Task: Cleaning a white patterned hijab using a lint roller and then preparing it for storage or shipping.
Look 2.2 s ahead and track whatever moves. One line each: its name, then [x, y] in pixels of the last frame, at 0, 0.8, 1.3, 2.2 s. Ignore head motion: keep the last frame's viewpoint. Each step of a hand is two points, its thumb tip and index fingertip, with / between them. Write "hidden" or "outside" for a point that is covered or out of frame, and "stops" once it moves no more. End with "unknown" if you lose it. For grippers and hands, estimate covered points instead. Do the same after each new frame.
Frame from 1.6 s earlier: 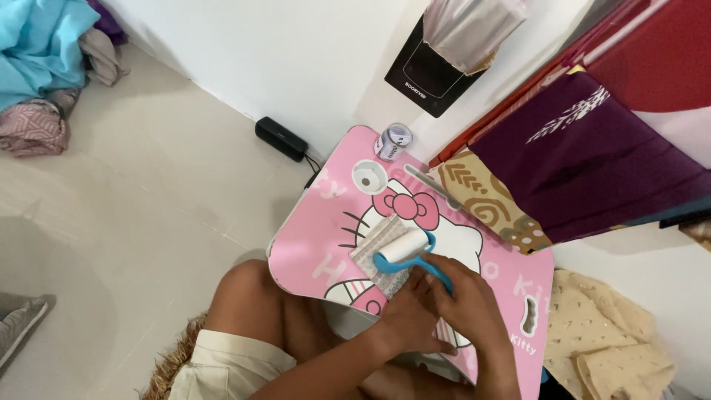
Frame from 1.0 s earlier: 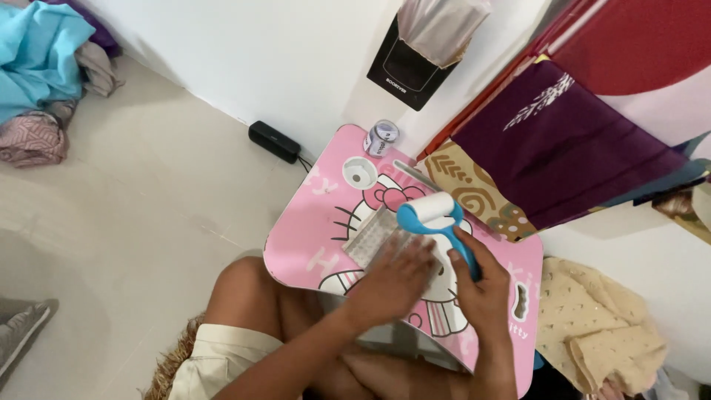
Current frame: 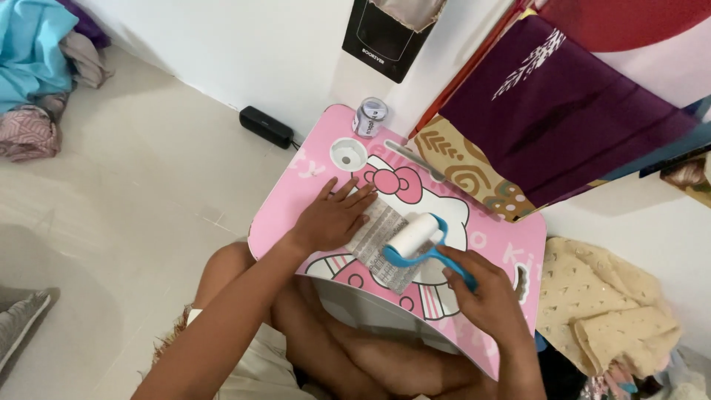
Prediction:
blue-handled lint roller: [424, 249] [417, 238] [466, 283] [390, 226]
folded white-grey patterned hijab: [383, 243] [384, 244] [399, 242] [386, 247]
left hand: [366, 218]/[376, 194] [367, 218]/[376, 193] [376, 223]/[379, 196] [372, 288]/[365, 257]
right hand: [446, 272]/[436, 249] [437, 263]/[430, 241] [480, 311]/[480, 290] [397, 249]/[397, 225]

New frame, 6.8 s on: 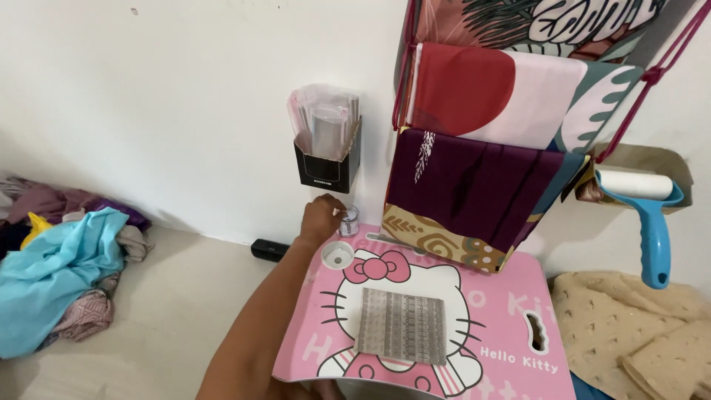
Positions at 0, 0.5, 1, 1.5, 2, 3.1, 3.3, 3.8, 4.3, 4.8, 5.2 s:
folded white-grey patterned hijab: [401, 326] [401, 326] [401, 326] [401, 326] [404, 327] [403, 353] [404, 354] [407, 355] [405, 347] [408, 341] [410, 339]
white 'hijabku' label: hidden hidden [361, 259] [430, 335] [406, 304] [409, 332] [410, 335] [409, 339] [410, 340] [409, 328] [411, 324]
left hand: [342, 212]/[343, 210] [334, 205]/[337, 204] [350, 270]/[351, 269] [415, 381]/[410, 365] [414, 379]/[406, 351] outside/[391, 362] [383, 392]/[392, 355] [380, 388]/[388, 353] [377, 367]/[384, 347] [383, 336]/[379, 329] [383, 329]/[376, 327]

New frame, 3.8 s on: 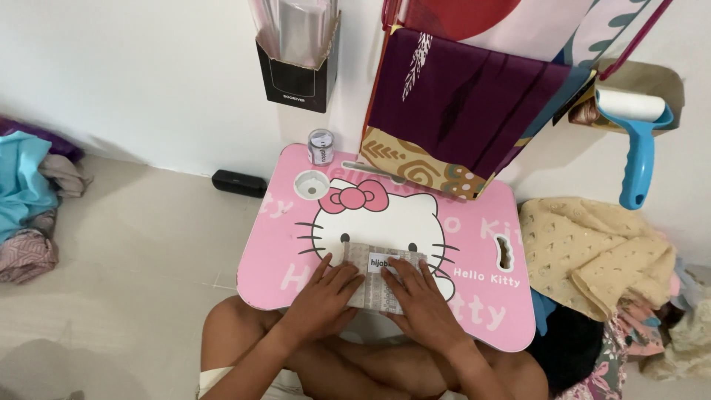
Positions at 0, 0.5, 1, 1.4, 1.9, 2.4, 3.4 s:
folded white-grey patterned hijab: [380, 278] [379, 271] [382, 265] [384, 263] [383, 264] [383, 262] [369, 287]
white 'hijabku' label: [382, 263] [383, 264] [383, 253] [384, 249] [385, 250] hidden hidden
left hand: [353, 309]/[362, 277] [351, 291]/[357, 272] [357, 261]/[352, 256] [356, 256]/[349, 254] [358, 257]/[347, 250] [355, 256]/[339, 256] [348, 276]/[331, 258]
right hand: [381, 311]/[381, 270] [386, 300]/[385, 277] [399, 281]/[397, 259] [404, 271]/[404, 254] [405, 267]/[408, 259] [405, 263]/[412, 264] [389, 300]/[394, 292]

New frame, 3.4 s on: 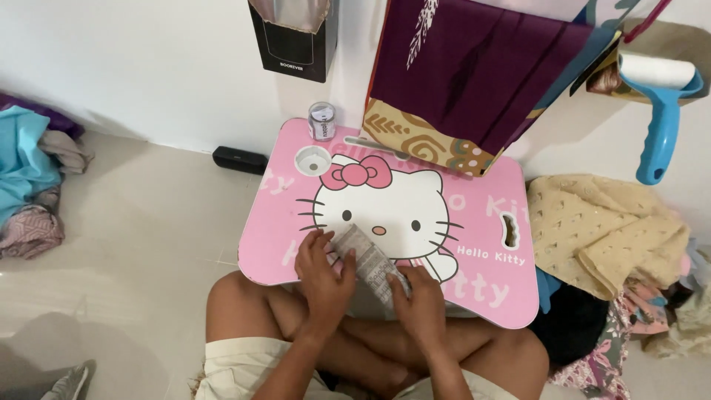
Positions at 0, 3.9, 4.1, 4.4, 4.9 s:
folded white-grey patterned hijab: [370, 263] hidden [433, 255] [434, 269] [436, 269]
clear plastic bag: hidden hidden [392, 34] [387, 188] [367, 225]

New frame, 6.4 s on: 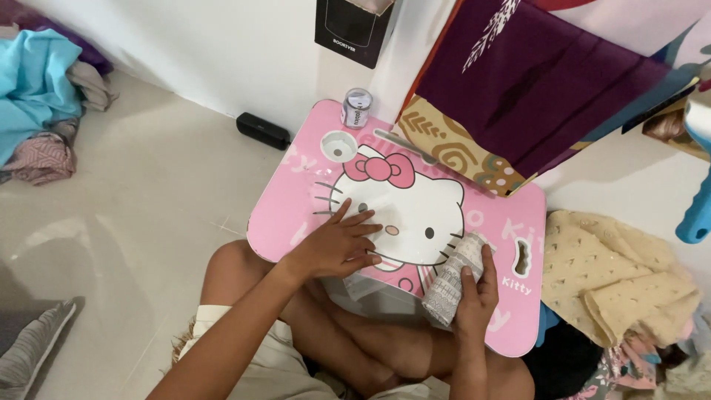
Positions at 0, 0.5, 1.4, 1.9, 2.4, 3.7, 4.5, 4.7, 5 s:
folded white-grey patterned hijab: [455, 279] [455, 280] [439, 343] [399, 349] [396, 351] [401, 333] [404, 315] [405, 309] [410, 315]
clear plastic bag: [372, 247] [370, 253] [375, 247] [382, 253] [389, 258] [405, 276] [397, 298] [403, 296] [405, 296]
left hand: [377, 262]/[373, 256] [337, 278]/[342, 281] [369, 278]/[361, 291] [374, 290]/[374, 292] [390, 313]/[392, 309] [398, 289]/[407, 294] [393, 274]/[405, 272] [420, 344]/[417, 292] [371, 271]/[411, 278]
right hand: [467, 269]/[487, 248] [467, 270]/[488, 249] [445, 337]/[463, 301] [400, 340]/[409, 302] [399, 344]/[407, 308] [396, 368]/[425, 314] [412, 358]/[462, 308] [410, 354]/[463, 305] [418, 348]/[478, 311]

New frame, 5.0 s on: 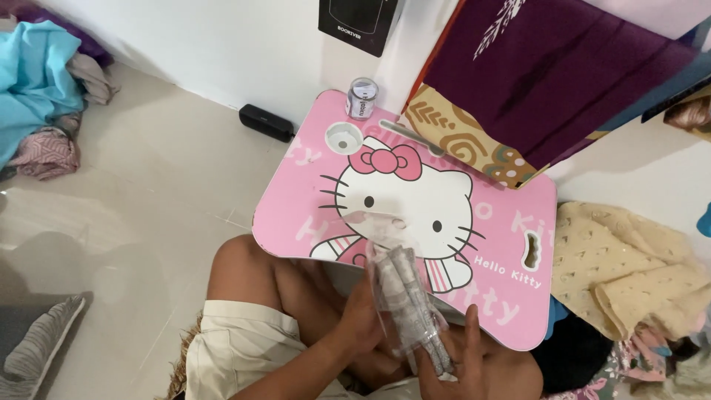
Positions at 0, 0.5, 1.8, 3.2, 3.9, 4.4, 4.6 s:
folded white-grey patterned hijab: [410, 308] [415, 305] [415, 297] [407, 293] [407, 280] [409, 282] [412, 288]
clear plastic bag: [404, 289] [414, 297] [419, 308] [413, 305] [416, 305] [414, 295] [417, 302]
left hand: [371, 263]/[411, 270] [369, 260]/[408, 249] [418, 282]/[416, 267] [407, 265]/[399, 265] [401, 257]/[383, 255] [361, 240]/[394, 239] [370, 244]/[403, 246]
right hand: [418, 341]/[478, 305] [437, 348]/[490, 307] [441, 360]/[482, 324] [482, 318]/[469, 349] [464, 333]/[488, 332] [418, 354]/[495, 325] [441, 336]/[502, 326]

